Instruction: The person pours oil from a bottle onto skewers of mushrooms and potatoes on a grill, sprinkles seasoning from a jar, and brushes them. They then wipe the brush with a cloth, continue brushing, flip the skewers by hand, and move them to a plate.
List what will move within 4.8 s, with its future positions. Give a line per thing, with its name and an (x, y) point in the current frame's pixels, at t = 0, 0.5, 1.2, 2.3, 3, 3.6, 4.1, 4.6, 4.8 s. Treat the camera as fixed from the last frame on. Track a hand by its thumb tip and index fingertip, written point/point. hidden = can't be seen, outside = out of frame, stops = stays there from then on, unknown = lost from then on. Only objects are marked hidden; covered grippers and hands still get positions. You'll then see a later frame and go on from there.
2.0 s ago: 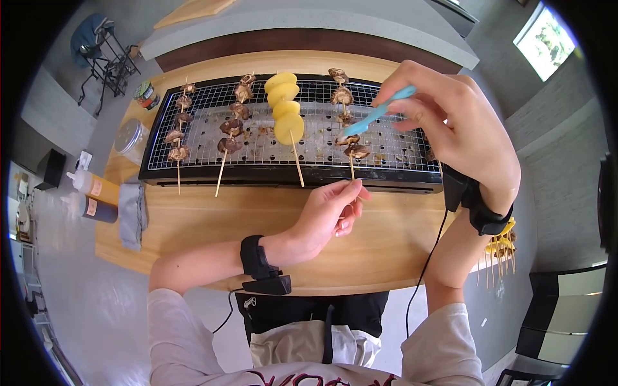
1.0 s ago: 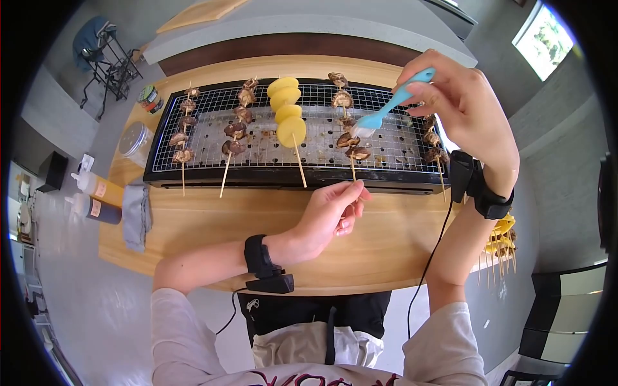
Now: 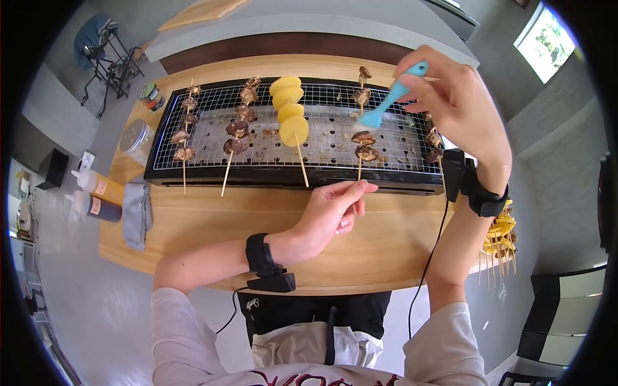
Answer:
blue basting brush: (390, 99) (393, 98) (398, 98) (385, 98) (389, 57) (402, 111) (387, 66) (387, 83) (391, 101)
right hand: (408, 79)/(404, 73) (412, 75)/(409, 71) (421, 74)/(415, 67) (401, 89)/(397, 82) (409, 57)/(404, 47) (423, 96)/(415, 90) (406, 61)/(400, 53) (407, 75)/(401, 67) (412, 96)/(405, 91)

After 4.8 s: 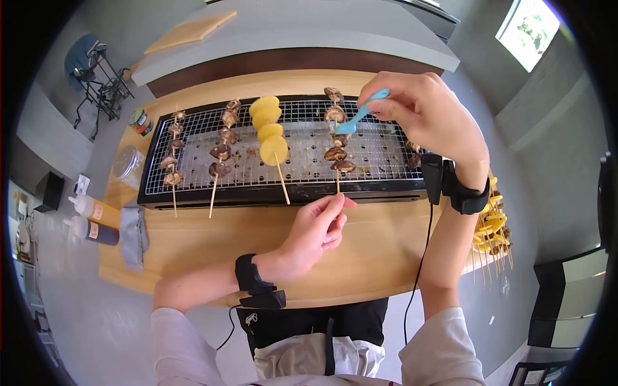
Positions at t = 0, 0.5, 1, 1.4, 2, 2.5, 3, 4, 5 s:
blue basting brush: (360, 114) (419, 127) (443, 88) (430, 87) (421, 102) (431, 142) (448, 143) (457, 133) (424, 90)
mushroom skewer: (412, 147) (412, 147) (412, 147) (411, 139) (408, 140) (403, 142) (411, 145) (407, 140) (398, 138)
left hand: (339, 196)/(354, 210) (337, 197)/(353, 214) (441, 208)/(442, 216) (430, 178)/(431, 207) (425, 187)/(434, 196) (415, 193)/(424, 204) (420, 198)/(428, 206) (414, 188)/(427, 196) (409, 186)/(419, 197)
right hand: (381, 106)/(374, 102) (437, 117)/(430, 111) (457, 89)/(447, 80) (444, 87)/(436, 77) (435, 99)/(430, 90) (454, 133)/(448, 126) (471, 133)/(468, 125) (477, 112)/(478, 113) (440, 86)/(435, 79)

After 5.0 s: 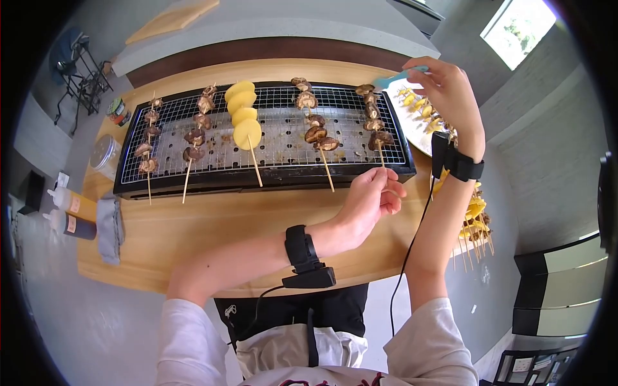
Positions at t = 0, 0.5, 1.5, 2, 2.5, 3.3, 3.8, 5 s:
blue basting brush: (401, 75) (418, 114) (414, 112) (391, 77) (405, 115) (383, 80) (400, 85) (392, 95)
right hand: (417, 71)/(412, 65) (439, 99)/(433, 95) (435, 104)/(430, 96) (405, 73)/(400, 65) (429, 108)/(422, 101) (406, 77)/(397, 70) (422, 84)/(415, 76) (412, 96)/(402, 85)

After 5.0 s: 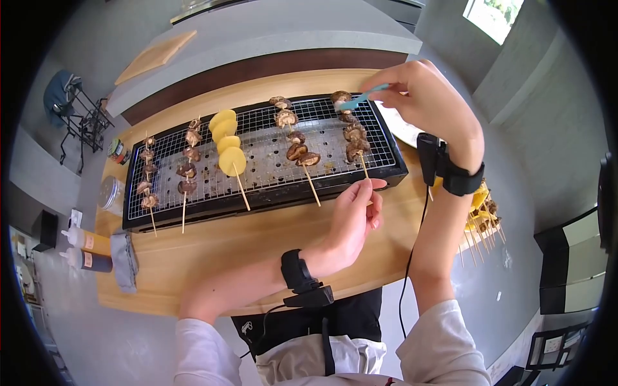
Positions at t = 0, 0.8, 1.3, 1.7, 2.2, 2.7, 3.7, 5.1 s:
blue basting brush: (361, 98) (396, 130) (375, 127) (385, 132) (367, 108) (374, 139) (376, 141) (220, 65)
left hand: (369, 182)/(385, 186) (372, 181)/(385, 182) (374, 179)/(385, 179) (375, 181)/(386, 180) (380, 183)/(388, 183) (382, 182)/(388, 185) (379, 178)/(387, 185) (241, 74)/(297, 75)
right hand: (382, 95)/(369, 85) (421, 119)/(414, 110) (392, 118)/(378, 111) (404, 121)/(392, 114) (386, 101)/(373, 94) (385, 132)/(372, 128) (392, 134)/(379, 129) (339, 149)/(278, 64)

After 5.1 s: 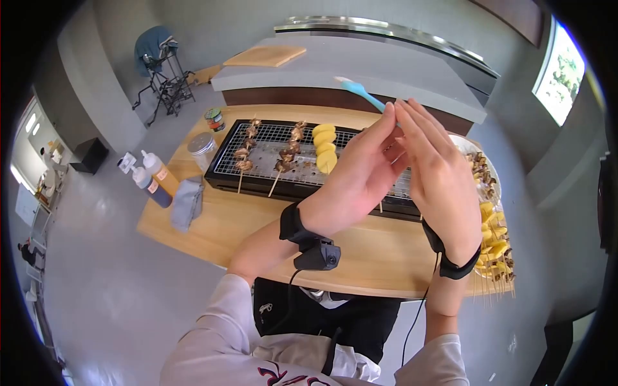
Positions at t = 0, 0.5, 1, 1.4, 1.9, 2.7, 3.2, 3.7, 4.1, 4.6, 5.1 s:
blue basting brush: (368, 96) (419, 152) (337, 216) (204, 218) (208, 205) (206, 211) stops
gray cloth: (187, 202) (187, 202) (187, 202) (187, 202) (187, 202) (188, 174) (200, 128) (207, 139) stops
clear seasoning jar with metal lid: (204, 152) (204, 152) (204, 152) (204, 152) (204, 152) (204, 152) (204, 152) (197, 158) (186, 162) stops
left hand: (385, 107)/(407, 117) (445, 192)/(458, 194) (356, 251)/(363, 250) (203, 250)/(202, 251) (204, 228)/(194, 228) (188, 180)/(183, 172) (190, 134)/(180, 135) (204, 154)/(182, 137) (201, 154)/(188, 147) (235, 179)/(239, 194) (241, 182)/(241, 196)
right hand: (417, 158)/(405, 110) (446, 208)/(454, 191) (376, 274)/(371, 259) (394, 272)/(391, 266) (393, 272)/(391, 269) (392, 268)/(391, 264) (394, 268)/(392, 265) (394, 268)/(392, 266) (391, 268)/(392, 265) (364, 262)/(352, 271) (338, 183)/(318, 188)

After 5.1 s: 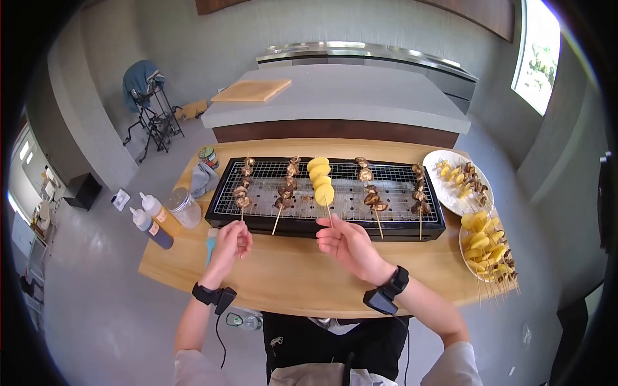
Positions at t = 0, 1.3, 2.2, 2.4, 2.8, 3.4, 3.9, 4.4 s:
potato slice skewer: (323, 188) (336, 188) (338, 187) (337, 186) (338, 187) (339, 190) stops
left hand: (243, 222)/(245, 236) (226, 213)/(231, 231) (229, 214)/(227, 231) unknown
right hand: (338, 216)/(320, 222) (336, 221)/(335, 237) (342, 224)/(334, 238) (342, 224)/(336, 237) (343, 224)/(336, 237) (354, 218)/(334, 234) (348, 224)/(325, 240) (286, 222)/(268, 231)

